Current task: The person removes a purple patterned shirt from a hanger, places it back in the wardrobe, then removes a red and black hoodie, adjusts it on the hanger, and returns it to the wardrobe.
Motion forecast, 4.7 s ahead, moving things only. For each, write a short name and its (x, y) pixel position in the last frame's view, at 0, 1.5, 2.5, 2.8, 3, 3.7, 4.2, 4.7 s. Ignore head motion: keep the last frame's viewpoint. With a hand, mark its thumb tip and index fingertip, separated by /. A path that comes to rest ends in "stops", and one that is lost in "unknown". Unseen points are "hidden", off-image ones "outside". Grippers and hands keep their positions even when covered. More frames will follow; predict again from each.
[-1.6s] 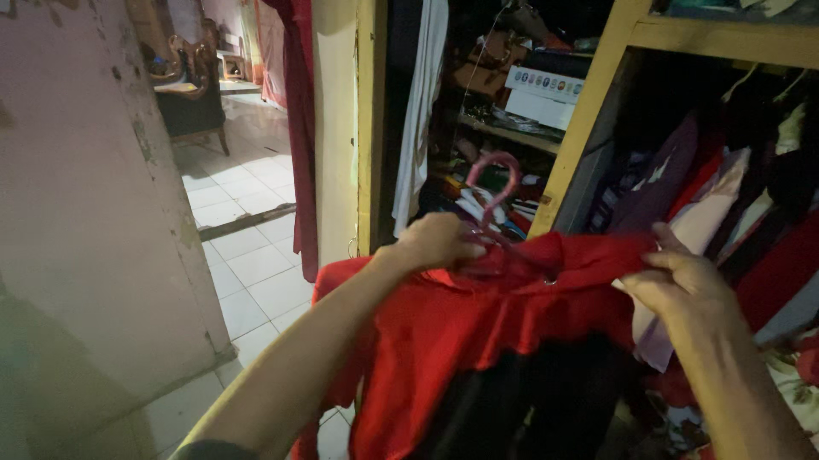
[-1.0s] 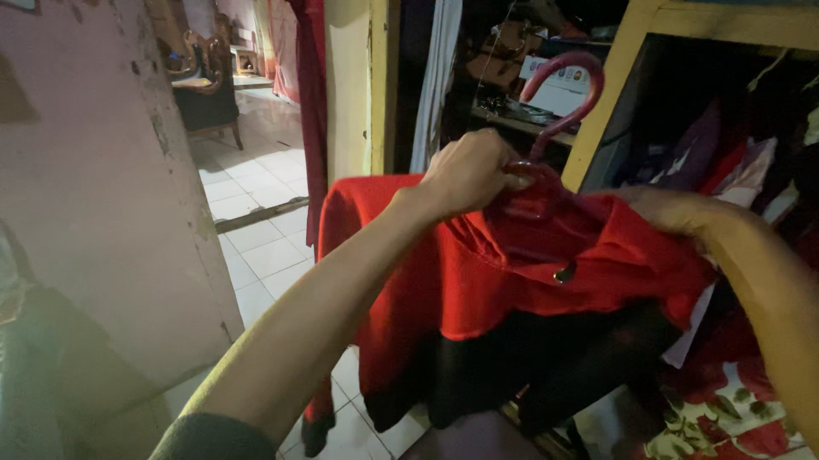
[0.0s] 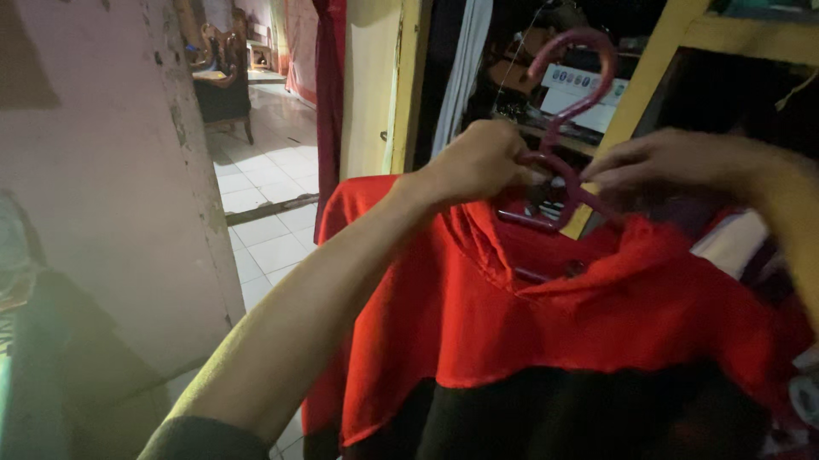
red and black hoodie: (537, 351) (514, 292) (454, 302) (458, 321) (479, 318) (484, 324) (503, 309) (506, 335)
pink plastic hanger: (550, 164) (499, 105) (483, 135) (500, 154) (493, 139) (536, 155) (598, 155) (554, 179)
left hand: (539, 180)/(521, 182) (485, 113)/(471, 124) (471, 137)/(451, 138) (491, 165)/(468, 164) (489, 140)/(469, 135) (530, 179)/(507, 151) (359, 144)/(367, 135) (421, 207)/(416, 205)
right hand: (600, 177)/(599, 173) (730, 198)/(753, 212) (631, 218)/(630, 210) (593, 184)/(597, 180) (613, 180)/(611, 178) (582, 212)/(575, 182) (622, 223)/(628, 205) (599, 240)/(600, 209)

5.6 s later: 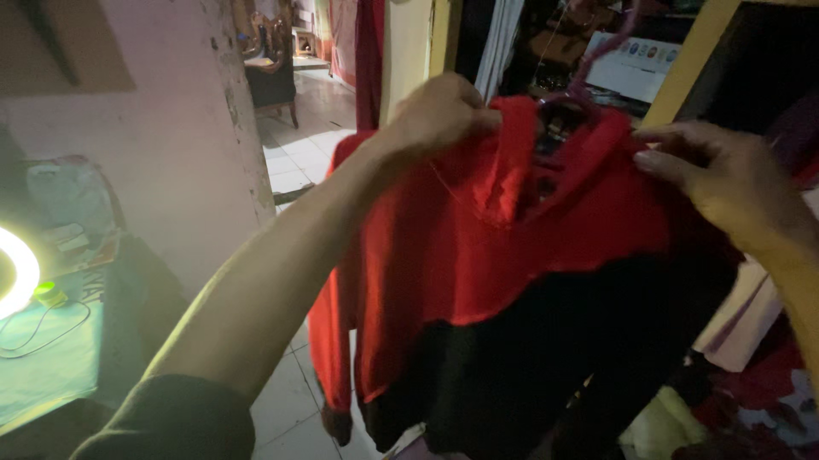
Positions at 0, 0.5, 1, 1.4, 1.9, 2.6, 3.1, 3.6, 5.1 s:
red and black hoodie: (512, 281) (473, 248) (481, 244) (489, 234) (480, 227) (460, 205) (490, 54) (568, 31) (652, 9)
pink plastic hanger: (572, 102) (517, 58) (510, 38) (499, 15) (489, 5) outside outside outside outside
left hand: (500, 119)/(484, 127) (449, 84)/(429, 86) (438, 60)/(426, 69) (424, 50)/(408, 60) (412, 40)/(399, 45) outside outside outside outside
right hand: (647, 167)/(648, 149) (650, 152)/(652, 135) (687, 105)/(685, 113) (644, 157)/(679, 104) (696, 121)/(692, 101) (578, 31)/(567, 26) outside outside outside

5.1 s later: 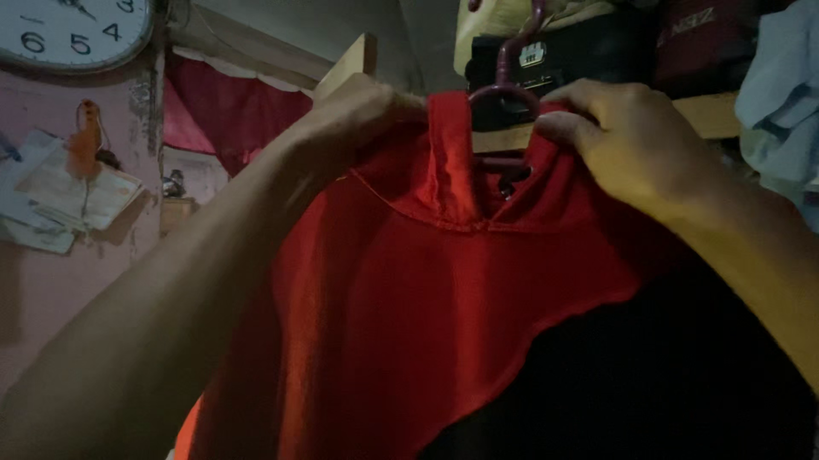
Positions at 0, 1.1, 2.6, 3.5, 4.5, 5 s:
red and black hoodie: (493, 313) (508, 334) outside outside outside outside
pink plastic hanger: (503, 92) (563, 117) outside outside outside outside
left hand: (422, 116)/(425, 118) (308, 235)/(315, 237) outside outside outside outside
right hand: (541, 121)/(544, 113) (609, 128)/(604, 113) outside outside outside outside

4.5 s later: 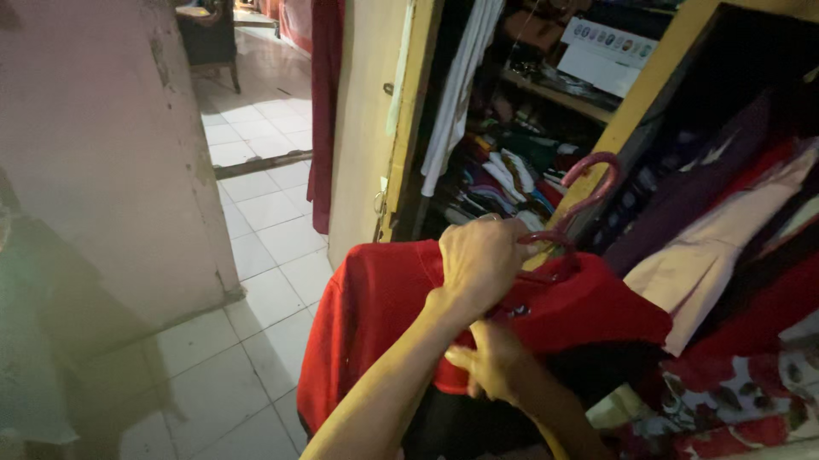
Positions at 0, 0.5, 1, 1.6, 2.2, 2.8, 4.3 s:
red and black hoodie: (531, 339) (474, 352) (493, 351) (525, 351) (522, 358) (544, 353) (503, 336)
pink plastic hanger: (557, 236) (548, 218) (553, 250) (539, 262) (579, 263) (573, 245) (552, 267)
left hand: (533, 247)/(521, 240) (527, 233)/(514, 222) (528, 265)/(517, 251) (514, 280)/(513, 261) (546, 284)/(543, 263) (549, 263)/(543, 249) (395, 274)/(387, 261)
right hand: (459, 359)/(469, 342) (514, 327)/(520, 311) (622, 245)/(616, 244) (684, 208)/(667, 188) (688, 259)/(677, 243) (659, 263)/(646, 267) (606, 349)/(626, 323)

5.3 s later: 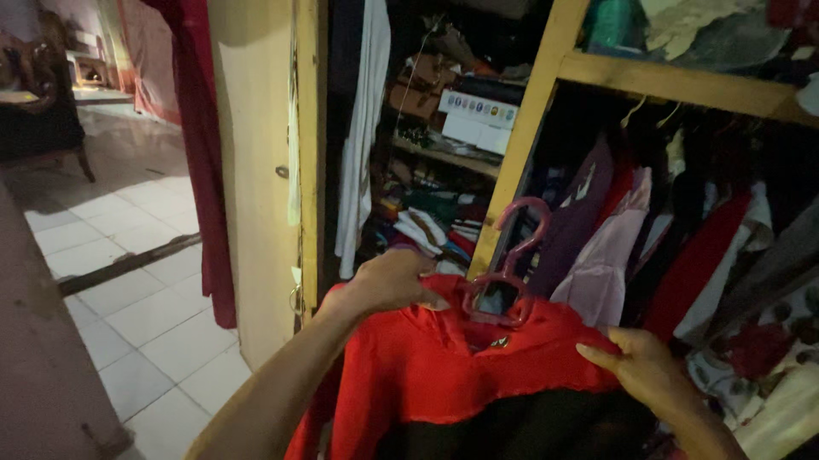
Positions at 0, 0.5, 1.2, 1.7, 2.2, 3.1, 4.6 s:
red and black hoodie: (473, 390) (477, 376) (541, 328) (595, 288) (644, 270) (512, 261) (522, 259)
pink plastic hanger: (504, 277) (520, 264) (603, 216) (629, 166) (628, 151) (517, 126) (528, 137)
left hand: (443, 310)/(430, 274) (459, 275)/(439, 254) (540, 226)/(534, 199) (656, 201)/(615, 229) (649, 184)/(643, 199) (526, 159)/(542, 173) (542, 162)/(546, 175)
right hand: (579, 347)/(606, 366) (545, 313)/(552, 309) (616, 282)/(619, 264) (624, 252)/(620, 228) (720, 238)/(701, 232) (567, 233)/(552, 238) (615, 257)/(598, 257)

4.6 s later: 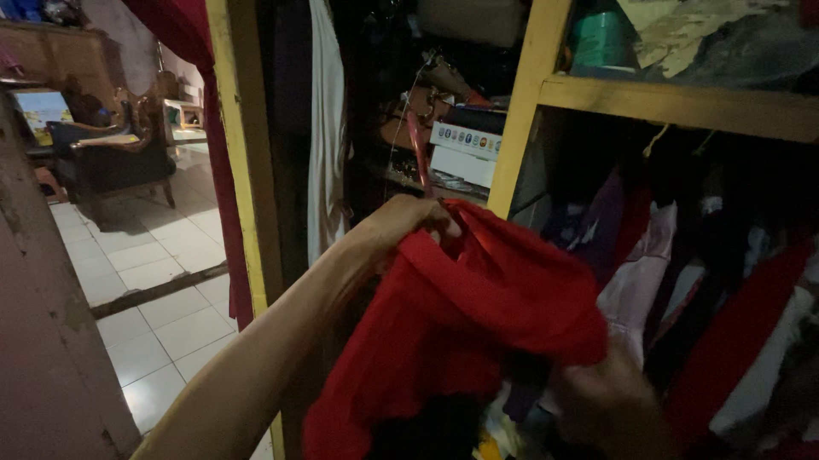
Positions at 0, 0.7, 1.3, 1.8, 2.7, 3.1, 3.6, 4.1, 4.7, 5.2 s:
red and black hoodie: (448, 326) (405, 343) (343, 409) (328, 417) (304, 434) (307, 456) outside (338, 418) (386, 409) (371, 432)
pink plastic hanger: (429, 192) (414, 188) (292, 250) (269, 230) (280, 224) (285, 265) (297, 246) (421, 199) (465, 263) (464, 242)
left hand: (445, 220)/(453, 235) (428, 213)/(441, 236) (279, 286)/(289, 303) (263, 247)/(273, 263) (266, 241)/(289, 244) (285, 294)/(295, 303) (294, 270)/(310, 265) (183, 316)/(231, 223) (162, 252)/(174, 254) (204, 305)/(226, 263)
right hand: (580, 331)/(569, 327) (481, 385)/(485, 339) (515, 370)/(515, 348) (527, 329)/(523, 301) (529, 346)/(532, 339) (507, 349)/(506, 352) (394, 357)/(409, 291) (442, 259)/(469, 242) (498, 307)/(517, 285) (482, 299)/(508, 272)

